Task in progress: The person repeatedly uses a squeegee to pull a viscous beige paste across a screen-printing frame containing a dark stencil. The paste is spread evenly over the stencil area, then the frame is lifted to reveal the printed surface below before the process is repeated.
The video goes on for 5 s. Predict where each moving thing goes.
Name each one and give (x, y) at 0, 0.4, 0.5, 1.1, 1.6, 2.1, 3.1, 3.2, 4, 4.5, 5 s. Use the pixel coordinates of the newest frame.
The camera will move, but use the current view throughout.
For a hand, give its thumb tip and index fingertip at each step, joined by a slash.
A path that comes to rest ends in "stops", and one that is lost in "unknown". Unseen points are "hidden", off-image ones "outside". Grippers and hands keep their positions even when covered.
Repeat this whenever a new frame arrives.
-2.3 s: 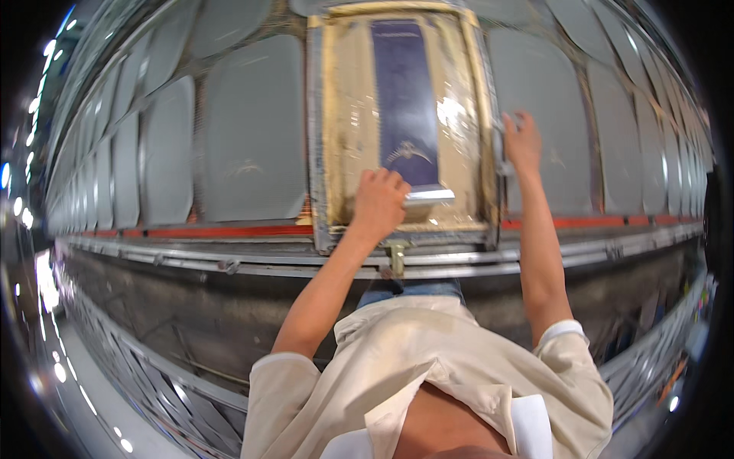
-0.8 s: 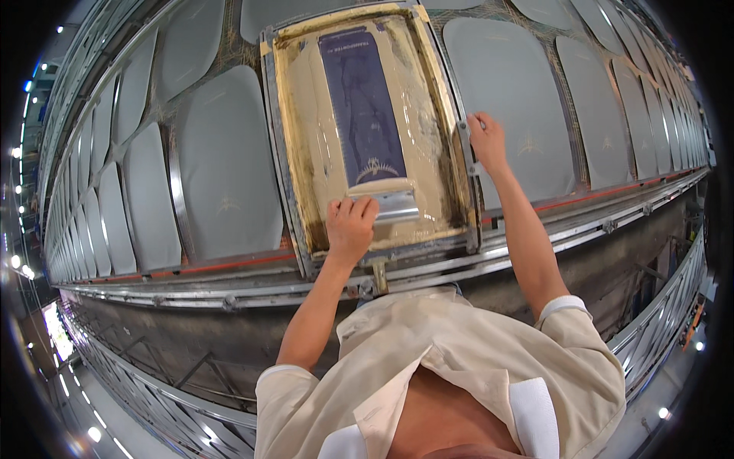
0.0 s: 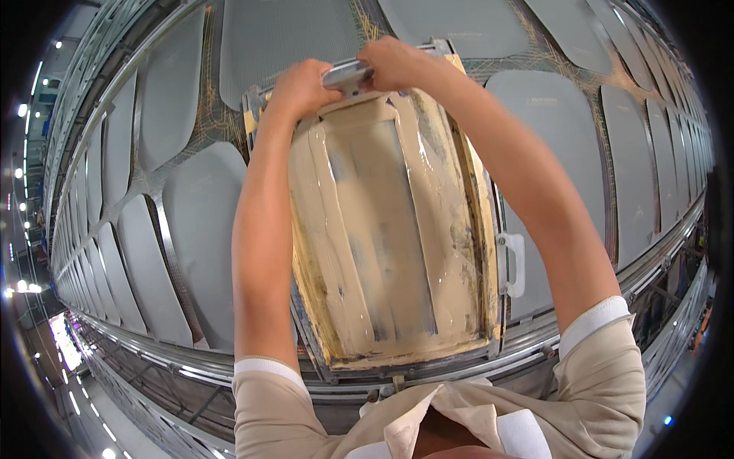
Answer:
metal-handled squeegee: (347, 76) (385, 204) (404, 270) (371, 143) (357, 98) (409, 326) (253, 355) (254, 356) (203, 176) (202, 158) (256, 344)
screen-printing frame with dark stencil: (376, 211) (376, 211) (376, 211) (376, 211) (376, 211) (376, 211) (238, 250) (237, 250) (246, 245) stops
left hand: (340, 99)/(334, 85) (369, 220)/(365, 209) (382, 280)/(383, 271) (355, 162)/(352, 146) (348, 120)/(344, 108) (395, 329)/(400, 321) (247, 359)/(246, 354) (248, 360)/(248, 355) (194, 186)/(195, 176) (199, 175)/(196, 163) (245, 342)/(245, 336)
right hand: (367, 91)/(371, 76) (402, 211)/(407, 199) (418, 275)/(422, 267) (390, 154)/(392, 141) (377, 110)/(378, 98) (427, 327)/(429, 301) (316, 240)/(330, 237) (315, 240)/(329, 237) (210, 191)/(214, 165) (215, 166)/(219, 154) (268, 342)/(263, 339)

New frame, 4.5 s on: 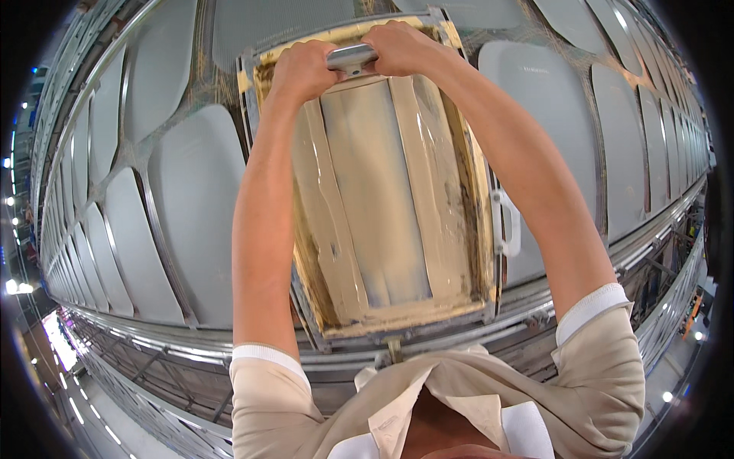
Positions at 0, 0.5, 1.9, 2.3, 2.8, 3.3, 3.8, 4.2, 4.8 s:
metal-handled squeegee: (351, 57) (406, 295) (406, 286) (406, 288) (279, 312) (248, 327) (193, 159) (186, 102) (248, 308)
screen-printing frame with dark stencil: (372, 172) (372, 172) (372, 172) (382, 180) (255, 209) (233, 219) (238, 207) stops
left hand: (342, 77)/(336, 63) (385, 297)/(391, 288) (387, 288)/(390, 280) (384, 295)/(391, 286) (266, 316)/(267, 310) (238, 328)/(239, 324) (184, 172)/(186, 163) (183, 117)/(181, 104) (236, 304)/(235, 300)
right hand: (371, 69)/(375, 58) (423, 289)/(425, 284) (419, 281)/(422, 263) (496, 160)/(505, 158) (360, 183)/(372, 179) (304, 195)/(319, 194) (241, 161)/(253, 145) (198, 110)/(203, 97) (260, 305)/(257, 298)

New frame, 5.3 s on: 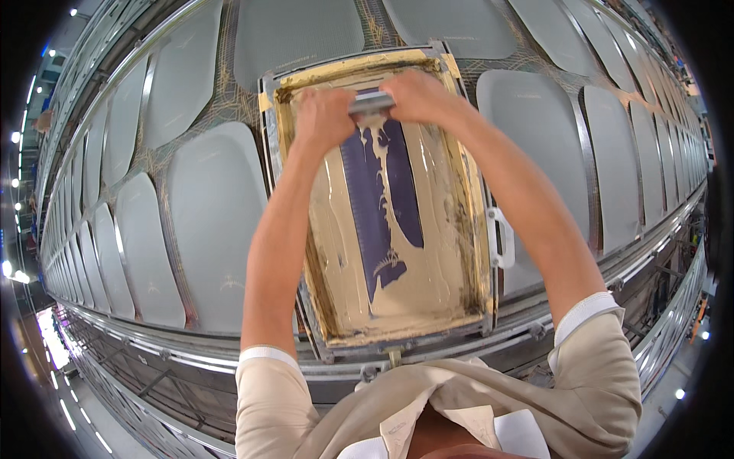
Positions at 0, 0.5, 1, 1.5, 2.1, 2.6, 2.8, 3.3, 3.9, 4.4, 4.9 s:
metal-handled squeegee: (369, 102) (373, 105) (409, 296) (402, 310) (249, 337) (227, 265) (208, 175) (211, 126) (252, 323) (212, 137) (216, 150)
screen-printing frame with dark stencil: (381, 193) (381, 193) (381, 193) (386, 195) (244, 220) (256, 212) (249, 221) stops
left hand: (357, 120)/(351, 108) (362, 119)/(356, 108) (390, 300)/(395, 293) (376, 314)/(383, 309) (241, 340)/(240, 334) (216, 269)/(217, 263) (199, 185)/(200, 179) (207, 141)/(203, 131) (238, 320)/(238, 316) (207, 151)/(201, 143) (209, 165)/(205, 152)
right hand: (388, 117)/(390, 106) (391, 115)/(392, 106) (436, 274)/(441, 250) (506, 177)/(508, 180) (317, 210)/(325, 217) (321, 225)/(336, 228) (276, 193)/(294, 179) (222, 135)/(226, 123) (265, 322)/(261, 316) (224, 145)/(228, 135) (230, 156)/(231, 146)

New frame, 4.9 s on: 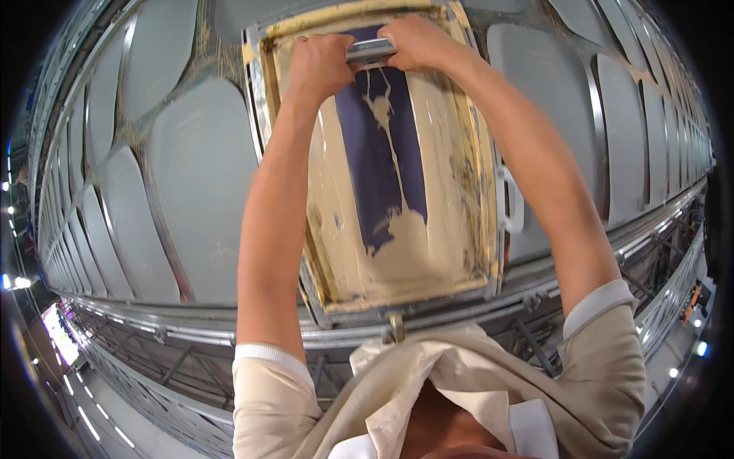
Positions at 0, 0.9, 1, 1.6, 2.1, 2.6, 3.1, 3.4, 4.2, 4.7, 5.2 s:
metal-handled squeegee: (369, 52) (409, 271) (403, 275) (262, 307) (226, 233) (192, 83) (212, 171) (248, 291) (192, 84) (244, 271) (245, 288)
screen-printing frame with dark stencil: (380, 151) (387, 150) (385, 150) (229, 188) (237, 183) (237, 183) (237, 183) (237, 183) (237, 183) (237, 183) (237, 190)
left hand: (357, 68)/(351, 52) (385, 275)/(390, 268) (377, 280)/(382, 273) (253, 311)/(251, 307) (214, 241)/(213, 231) (188, 101)/(185, 85) (208, 187)/(203, 173) (236, 290)/(235, 284) (191, 100)/(187, 88) (234, 272)/(230, 264) (235, 291)/(234, 288)
right hand: (389, 63)/(391, 52) (510, 137)/(517, 144) (507, 135)/(513, 142) (307, 173)/(321, 176) (299, 175)/(313, 170) (201, 95)/(205, 76) (228, 178)/(226, 169) (262, 286)/(256, 282) (206, 91)/(208, 80) (254, 272)/(253, 262) (321, 169)/(340, 166)

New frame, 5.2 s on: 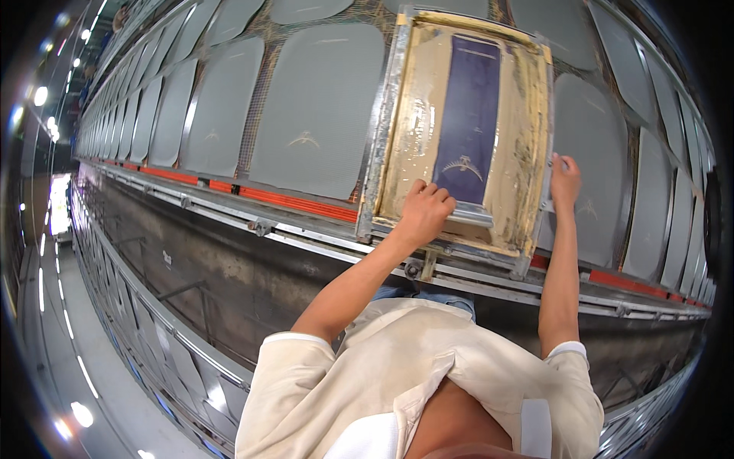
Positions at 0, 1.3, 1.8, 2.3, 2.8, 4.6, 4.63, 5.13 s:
metal-handled squeegee: (459, 213) (328, 87) (346, 20) (322, 143) (333, 72) (247, 165) (238, 163) (214, 174)
screen-printing frame with dark stencil: (463, 133) (340, 107) (336, 106) (336, 106) (336, 106) (270, 101) (262, 102) (241, 107)
left hand: (437, 213)/(446, 208) (313, 89)/(320, 80) (338, 28)/(340, 20) (305, 145)/(312, 135) (321, 79)/(322, 71) (241, 170)/(244, 160) (233, 168)/(235, 159) (209, 180)/(210, 170)
right hand: (556, 155)/(559, 161) (406, 109)/(417, 108) (355, 28)/(362, 21) (336, 152)/(335, 140) (345, 81)/(350, 74) (337, 96)/(347, 101) (323, 95)/(334, 99) (283, 98)/(292, 102)

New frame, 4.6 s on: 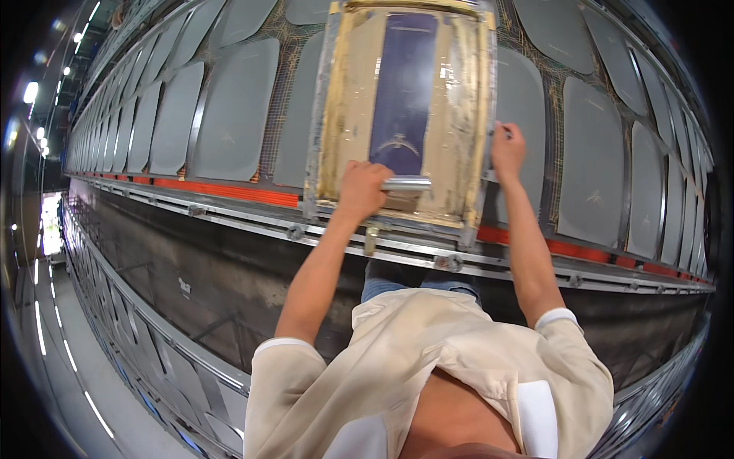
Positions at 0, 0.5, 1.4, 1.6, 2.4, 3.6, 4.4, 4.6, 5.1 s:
metal-handled squeegee: (395, 184) (338, 195) (374, 25) (369, 54) (370, 53) (344, 176) (232, 164) (226, 187) (240, 115)
screen-printing frame with dark stencil: (403, 109) (360, 109) (363, 111) (363, 111) (363, 111) (363, 111) (250, 103) (242, 107) (243, 102)
left hand: (382, 189)/(392, 178) (324, 203)/(334, 190) (364, 35)/(365, 28) (356, 63)/(357, 56) (356, 61)/(360, 55) (329, 181)/(334, 169) (226, 171)/(229, 163) (220, 189)/(222, 180) (230, 119)/(235, 111)
right hand: (502, 123)/(503, 127) (445, 112)/(450, 118) (381, 36)/(389, 28) (377, 63)/(383, 55) (380, 65)/(385, 58) (415, 121)/(432, 118) (313, 95)/(323, 99) (305, 95)/(315, 99) (312, 103)/(323, 106)

